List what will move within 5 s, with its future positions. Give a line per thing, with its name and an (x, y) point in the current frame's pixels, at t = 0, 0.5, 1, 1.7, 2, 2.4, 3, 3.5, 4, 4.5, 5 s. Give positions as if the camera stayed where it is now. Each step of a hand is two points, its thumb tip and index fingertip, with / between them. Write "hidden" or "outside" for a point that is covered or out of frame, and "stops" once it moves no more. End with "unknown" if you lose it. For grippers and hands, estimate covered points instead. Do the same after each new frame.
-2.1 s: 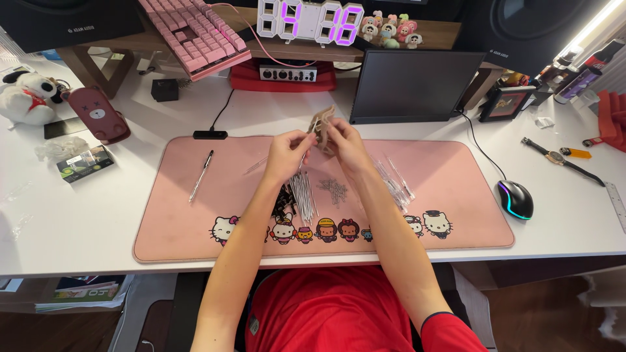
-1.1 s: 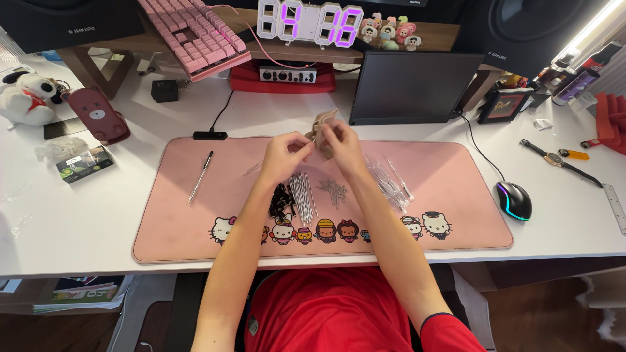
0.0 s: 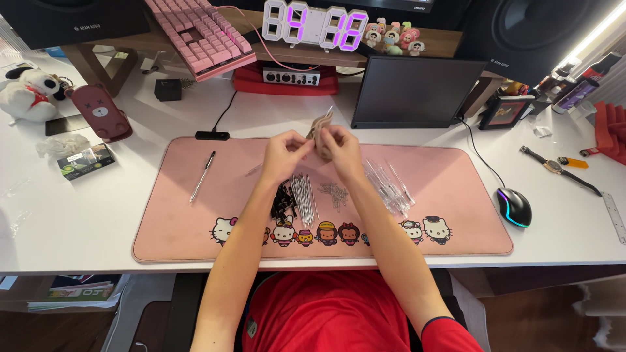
white pen refill: (321, 126) (323, 140) (305, 117) (321, 138) (330, 138) (335, 136) (345, 128) (343, 129) (337, 133) (313, 146) (306, 149)
clear pen barrel: (254, 171) (254, 171) hidden hidden hidden (274, 155) (297, 150) (300, 160) (303, 163) (302, 160) (301, 156)
left hand: (315, 143)/(311, 142) (315, 154)/(316, 154) (300, 138)/(298, 138) (311, 148)/(310, 149) (286, 147)/(280, 143) (277, 157)/(271, 155) (300, 150)/(303, 147) (307, 157)/(310, 154) (311, 158)/(312, 155) (311, 154)/(312, 151) (309, 151)/(309, 148)
right hand: (321, 129)/(319, 134) (335, 123)/(334, 129) (343, 126)/(349, 121) (330, 129)/(325, 128) (342, 127)/(346, 119) (348, 125)/(352, 117) (359, 121)/(367, 111) (359, 120)/(366, 110) (349, 124)/(356, 113) (322, 133)/(320, 127) (320, 133)/(314, 130)

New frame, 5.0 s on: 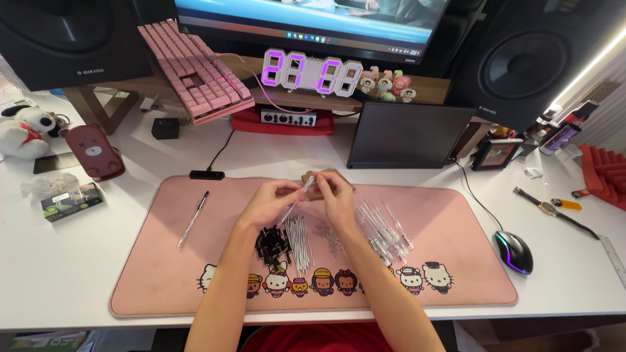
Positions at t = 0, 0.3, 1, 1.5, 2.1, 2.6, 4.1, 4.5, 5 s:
clear pen barrel: (296, 200) (287, 187) (255, 191) (258, 192) (249, 209) stops
black pen clicker piece: hidden hidden (278, 219) (270, 221) (303, 172) (280, 164) hidden hidden hidden
left hand: (305, 193)/(304, 190) (295, 186)/(293, 181) (258, 192)/(253, 191) (262, 192)/(255, 191) (305, 182)/(307, 177) (284, 171)/(284, 170) (310, 195)/(308, 190) (304, 192)/(304, 187) (308, 194)/(305, 184)
right hand: (316, 176)/(310, 173) (314, 181)/(309, 169) (281, 221)/(279, 214) (281, 220)/(282, 219) (310, 185)/(306, 183) (325, 180)/(328, 170) (317, 176)/(315, 176) stops

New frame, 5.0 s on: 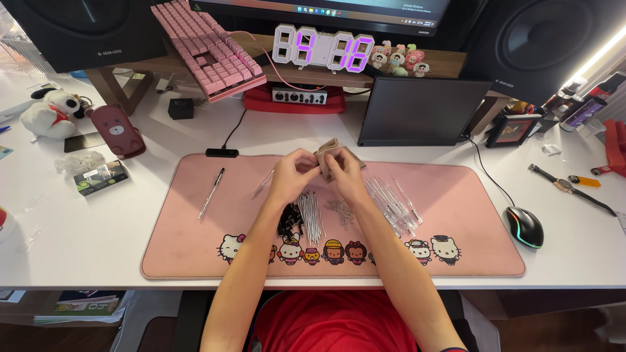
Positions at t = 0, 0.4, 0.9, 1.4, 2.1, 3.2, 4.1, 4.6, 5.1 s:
black pen clicker piece: hidden hidden hidden hidden (311, 161) (301, 148) (315, 156) (322, 160) hidden
left hand: (320, 170)/(318, 160) (318, 162)/(320, 160) (317, 164)/(319, 157) (316, 161)/(319, 163) (316, 162)/(318, 157) (302, 143)/(307, 143) (321, 163)/(322, 165) stops

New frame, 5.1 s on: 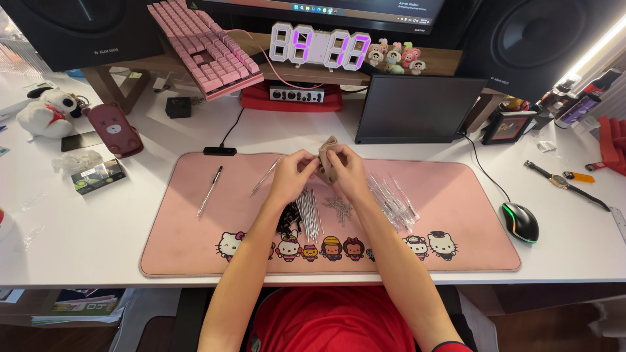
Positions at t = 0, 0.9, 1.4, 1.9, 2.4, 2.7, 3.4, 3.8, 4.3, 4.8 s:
left hand: (317, 162)/(319, 163) (318, 161)/(319, 162) (317, 160)/(318, 159) (316, 163)/(320, 160) (316, 159)/(315, 154) (315, 155)/(312, 147) (313, 152)/(311, 142) (315, 155)/(313, 152) (314, 159)/(317, 158) (303, 149)/(306, 155)

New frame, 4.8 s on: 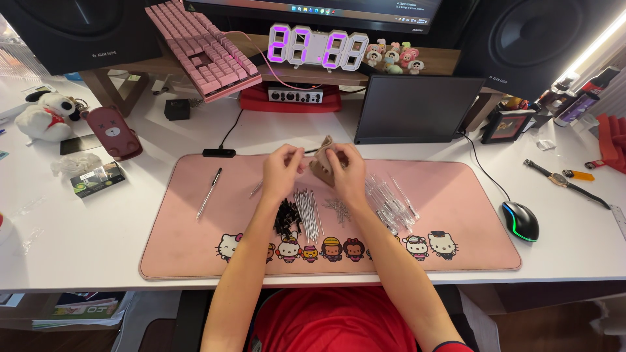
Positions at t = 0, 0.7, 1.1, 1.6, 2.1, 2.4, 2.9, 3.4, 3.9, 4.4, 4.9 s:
brown cleaning cloth: (323, 162) (324, 169) (323, 175) stops
clear pen barrel: (258, 186) hidden hidden hidden (268, 170) (292, 166) (306, 179) stops
black pen clicker piece: (310, 152) (306, 153) (313, 157) (316, 157) (317, 157) (324, 153) (333, 149) (334, 150) (334, 151) (329, 153) (325, 151)
left hand: (302, 150)/(305, 156) (298, 152)/(298, 155) (305, 158)/(307, 159) (274, 158)/(266, 156) (269, 170)/(263, 170) (295, 162)/(295, 159) (311, 171)/(313, 168) (313, 173)/(316, 170) (314, 174)/(316, 172) (314, 173)/(317, 170) (314, 170)/(316, 167)
right hand: (328, 149)/(329, 150) (309, 171)/(310, 158) (318, 160)/(316, 150) (327, 156)/(325, 148) (328, 154)/(329, 148) (335, 149)/(338, 142) (343, 144)/(344, 138) (343, 143)/(343, 140) (343, 143)/(342, 139) (334, 148)/(334, 144) (330, 151)/(329, 147)

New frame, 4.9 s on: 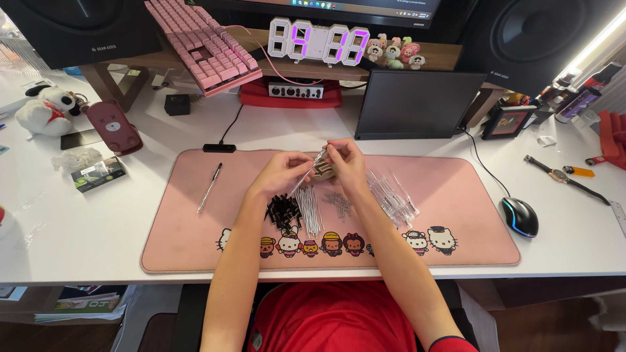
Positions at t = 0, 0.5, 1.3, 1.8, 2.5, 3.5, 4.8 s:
clear pen barrel: (307, 173) (307, 172) (312, 166) (315, 164) (315, 168) (314, 166) (312, 158)
right hand: (330, 146)/(329, 142) (330, 146)/(328, 142) (332, 146)/(335, 134) (316, 155)/(328, 130) (320, 152)/(329, 138) (321, 152)/(330, 132) (335, 142)/(331, 138)

